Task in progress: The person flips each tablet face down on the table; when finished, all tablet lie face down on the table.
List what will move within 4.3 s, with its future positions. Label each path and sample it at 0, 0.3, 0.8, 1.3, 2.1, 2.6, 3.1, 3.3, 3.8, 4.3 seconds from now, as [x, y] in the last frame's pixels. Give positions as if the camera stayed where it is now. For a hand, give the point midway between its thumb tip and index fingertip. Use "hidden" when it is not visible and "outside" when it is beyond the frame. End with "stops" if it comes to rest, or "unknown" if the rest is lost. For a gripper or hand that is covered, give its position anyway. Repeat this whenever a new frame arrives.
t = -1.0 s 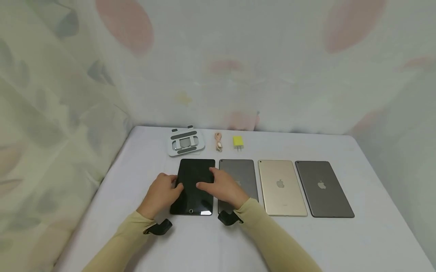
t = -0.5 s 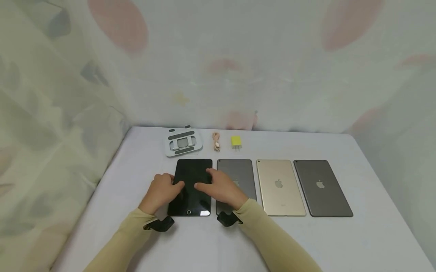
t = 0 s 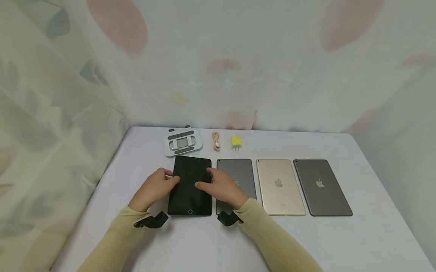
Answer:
left hand: [170, 177] [170, 172] [171, 170] [176, 167] [180, 164] [183, 164] [184, 163] [184, 163] stops
right hand: [196, 177] [196, 177] [196, 176] [194, 173] [191, 174] stops

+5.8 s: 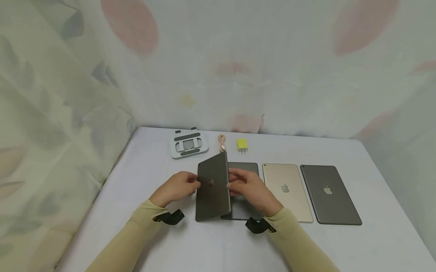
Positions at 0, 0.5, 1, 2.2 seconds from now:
gray tablet with black screen: [213, 187] [208, 188] [202, 189] [198, 189]
left hand: [192, 182] [188, 182] [184, 182] [179, 181]
right hand: [223, 177] [219, 181] [216, 184] [213, 187]

